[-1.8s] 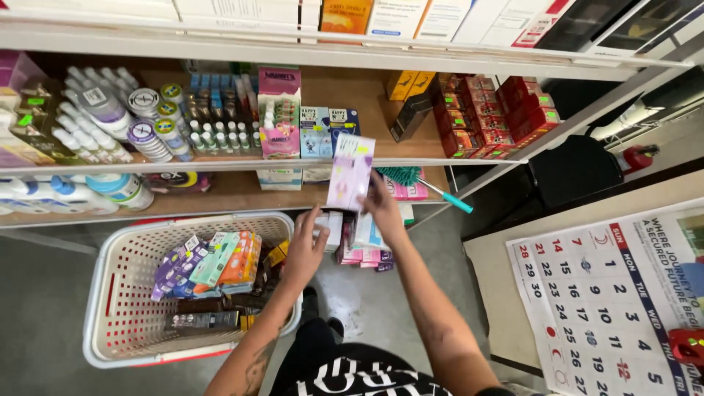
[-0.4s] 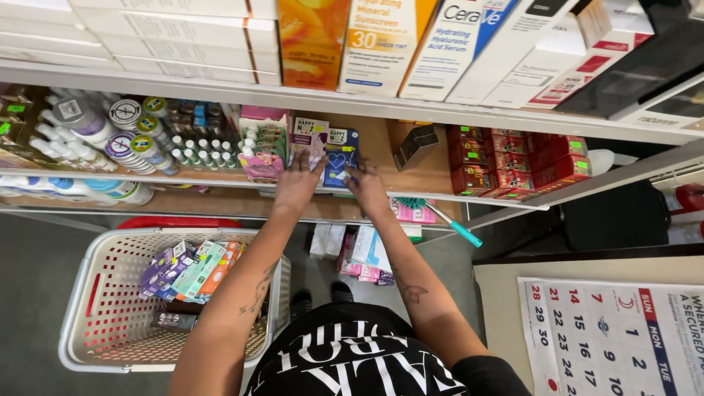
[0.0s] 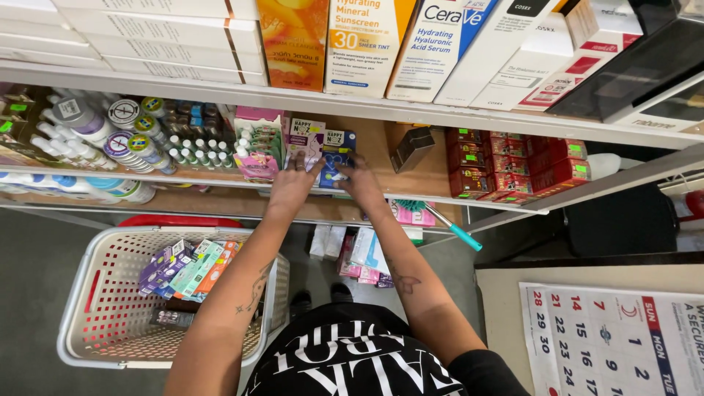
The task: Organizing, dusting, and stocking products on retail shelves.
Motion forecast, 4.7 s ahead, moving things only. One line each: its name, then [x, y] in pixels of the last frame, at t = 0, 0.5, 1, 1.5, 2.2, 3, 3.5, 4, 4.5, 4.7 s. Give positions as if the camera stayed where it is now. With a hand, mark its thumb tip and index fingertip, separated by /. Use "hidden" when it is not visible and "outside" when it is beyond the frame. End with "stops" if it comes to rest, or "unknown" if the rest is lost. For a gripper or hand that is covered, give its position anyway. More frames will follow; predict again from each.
mint green Happy Noz box: [196, 267] [196, 267] [196, 267] [196, 267] [196, 267] [210, 263] [353, 174] [348, 151] [340, 153] [339, 154]
left hand: [301, 178]/[322, 157] [303, 178]/[318, 156] [300, 178]/[317, 154] [299, 176]/[315, 153] [252, 266]/[253, 259] [168, 294]/[163, 278] [267, 233]/[274, 213] [303, 174]/[307, 155] stops
right hand: [337, 184]/[336, 163] [337, 186]/[341, 165] [342, 187]/[337, 168] [341, 184]/[335, 172] [305, 210]/[298, 201] [202, 287]/[205, 276] [349, 193]/[359, 178] [355, 154]/[369, 143] [343, 158]/[357, 141] [342, 159]/[356, 141]

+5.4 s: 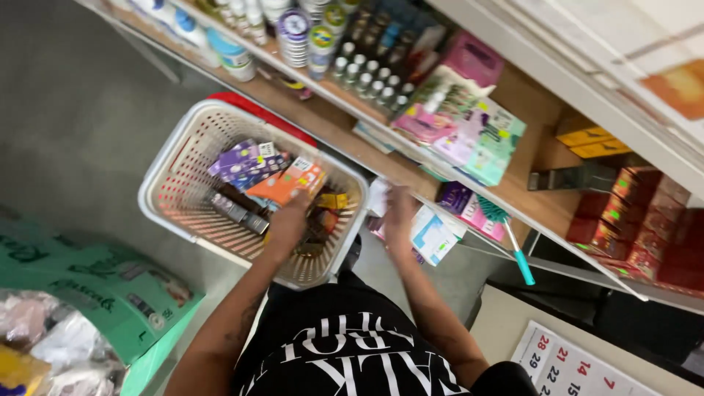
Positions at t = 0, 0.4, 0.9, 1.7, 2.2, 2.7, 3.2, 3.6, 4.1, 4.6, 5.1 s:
orange Happy Noz box: [286, 183] [299, 191] [313, 204] [473, 133] [468, 127] stops
purple Happy Noz box: [249, 163] [249, 163] [249, 163] [249, 163] [249, 163] [249, 163] [249, 163] [249, 163] [252, 158] [302, 186] [515, 164]
left hand: [306, 209]/[307, 199] [284, 204]/[269, 187] [291, 222]/[288, 201] [452, 191]/[473, 164] [444, 176]/[467, 155] [445, 175]/[468, 154] [432, 192]/[449, 173] [273, 203]/[274, 192] [245, 178]/[240, 144] [296, 186]/[284, 169] [466, 180]/[485, 162]
right hand: [389, 201]/[387, 189] [299, 204]/[307, 197] [314, 221]/[321, 203] [482, 148]/[492, 139] [476, 147]/[491, 131] [475, 144]/[493, 125] [501, 169]/[497, 163] [324, 199]/[318, 184] [278, 212]/[276, 194] [300, 209]/[328, 174] [531, 182]/[546, 169]

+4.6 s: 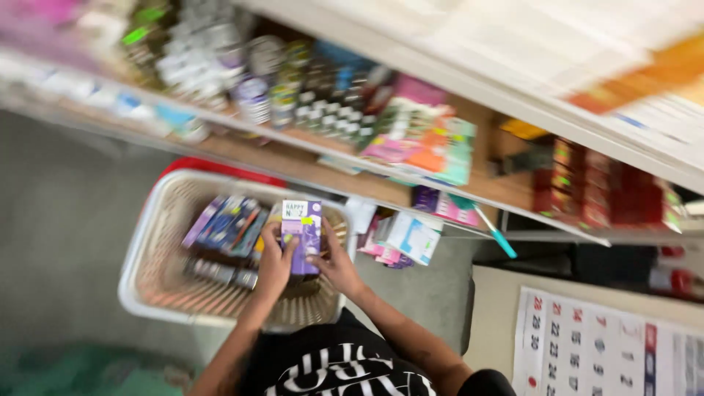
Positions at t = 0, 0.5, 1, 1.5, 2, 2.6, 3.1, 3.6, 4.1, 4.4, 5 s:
purple Happy Noz box: [301, 235] [486, 164] [465, 147] stops
yellow Happy Noz box: [282, 232] [282, 232] [282, 232] [282, 232] [283, 231] [291, 243] [465, 163] [441, 143] stops
left hand: [299, 238]/[281, 224] [454, 192]/[466, 173] [432, 172]/[441, 154] [425, 185]/[433, 169] [269, 260]/[259, 245] [288, 258]/[285, 253] [438, 230]/[443, 196] [421, 189]/[440, 166] [420, 190]/[440, 167] [408, 191]/[430, 167] [236, 247]/[224, 240]
right hand: [308, 258]/[324, 217] [503, 176]/[511, 161] [475, 149]/[486, 140] [476, 156]/[485, 151] [303, 246]/[300, 237] [304, 261]/[308, 253] [473, 191]/[472, 180] [451, 158]/[457, 151] [446, 157]/[455, 147] [442, 160]/[446, 154] [292, 244]/[296, 236]

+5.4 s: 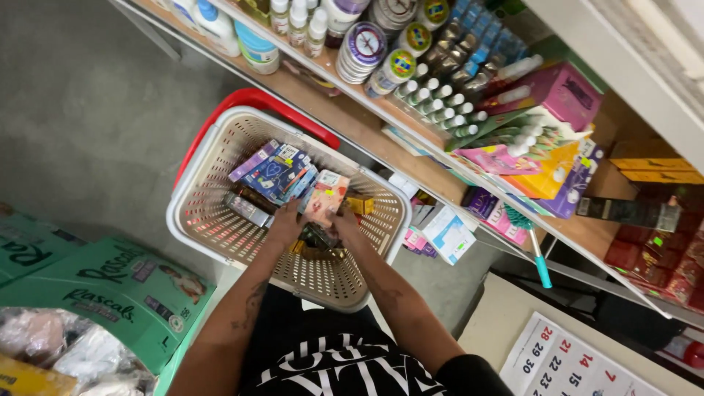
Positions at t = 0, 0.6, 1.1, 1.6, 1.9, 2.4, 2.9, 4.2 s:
peach Happy Noz box: [326, 198] [458, 226] [578, 179] [581, 179] [580, 178] [582, 173] stops
light blue Happy Noz box: hidden [319, 190] [319, 190] [319, 190] [319, 190] [319, 190] [318, 191] [578, 179]
left hand: [310, 214]/[299, 198] [447, 218]/[447, 209] [563, 209]/[595, 192] [552, 201]/[575, 186] [549, 197]/[571, 184] [458, 216]/[463, 214] [294, 217]/[292, 210] [544, 239]/[574, 210]
right hand: [326, 212]/[328, 212] [472, 258]/[480, 238] [597, 200]/[591, 192] [595, 196]/[600, 187] [589, 195]/[590, 188] [558, 231]/[572, 218] [321, 206]/[328, 204] [598, 219]/[599, 204]

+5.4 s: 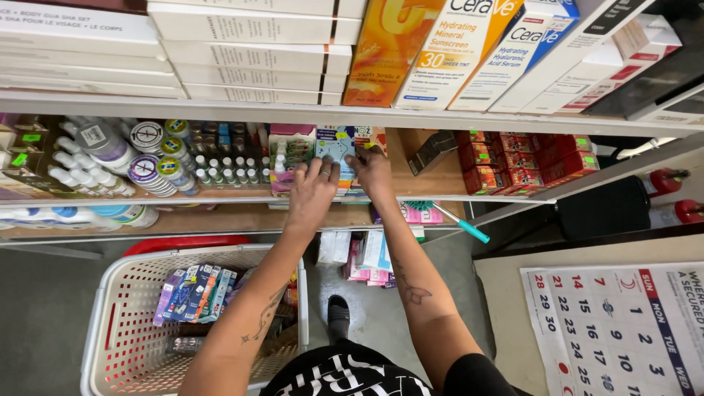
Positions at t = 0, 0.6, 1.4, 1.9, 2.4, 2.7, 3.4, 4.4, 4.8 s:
dark blue Happy Noz box: [190, 291] [190, 291] [186, 290] [206, 281] [383, 164] [373, 153] [371, 154] [370, 141] [370, 141]
left hand: [325, 181]/[332, 164] [312, 194]/[314, 181] [184, 329]/[182, 307] [183, 284]/[182, 281] [317, 197]/[316, 187] [326, 174]/[334, 153] [322, 176]/[331, 156] [173, 309]/[172, 309] [196, 327]/[197, 323]
right hand: [347, 158]/[355, 148] [367, 168]/[366, 154] [187, 300]/[197, 301] [205, 294]/[209, 282] [393, 167]/[406, 147] [392, 140]/[396, 130] [382, 142]/[393, 127] [233, 298]/[230, 289] [237, 285]/[237, 281]

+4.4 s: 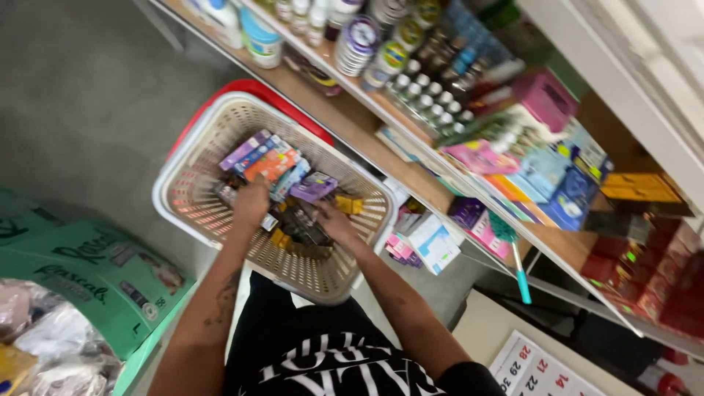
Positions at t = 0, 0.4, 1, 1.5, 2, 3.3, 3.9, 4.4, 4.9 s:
purple cartoon character box: [313, 187] [315, 187] [373, 215] [575, 182] [559, 177] [566, 179] [563, 166] stops
orange Happy Noz box: [271, 165] [271, 165] [271, 165] [271, 165] [271, 165] [271, 165] [271, 165] [280, 165] [285, 185]
left hand: [266, 185]/[263, 183] [269, 211]/[270, 206] [370, 161]/[372, 161] [545, 227]/[576, 208] [545, 206]/[569, 198] [549, 200]/[584, 196] [250, 140]/[247, 146] [262, 196]/[264, 169] [270, 173]/[253, 150]
right hand: [316, 211]/[316, 199] [313, 192]/[313, 188] [381, 254]/[403, 221] [576, 208]/[604, 195] [562, 202]/[592, 191] [579, 216]/[596, 210] [322, 200]/[319, 188] [276, 178]/[284, 179] [290, 219]/[303, 198]

